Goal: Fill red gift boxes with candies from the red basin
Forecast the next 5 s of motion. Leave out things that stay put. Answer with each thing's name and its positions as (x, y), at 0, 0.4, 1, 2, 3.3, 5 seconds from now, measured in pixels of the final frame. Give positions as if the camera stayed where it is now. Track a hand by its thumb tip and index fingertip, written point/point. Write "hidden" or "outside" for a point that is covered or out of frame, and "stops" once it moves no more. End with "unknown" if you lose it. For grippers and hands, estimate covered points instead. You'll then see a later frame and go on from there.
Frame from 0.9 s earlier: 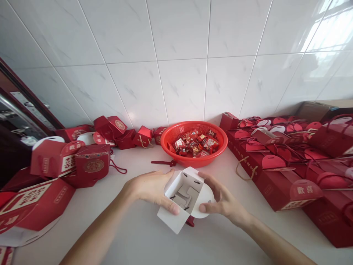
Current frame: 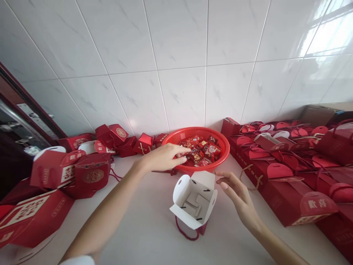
left hand: (186, 158)/(191, 152) (198, 159)/(201, 159) (192, 144)/(197, 144) (199, 146)/(193, 143) (197, 148)/(194, 144) (197, 134)/(197, 132)
right hand: (222, 181)/(216, 176) (219, 182)/(215, 177) (219, 182)/(214, 178) (216, 184)/(214, 179) (217, 185)/(214, 181) (216, 187)/(212, 188)

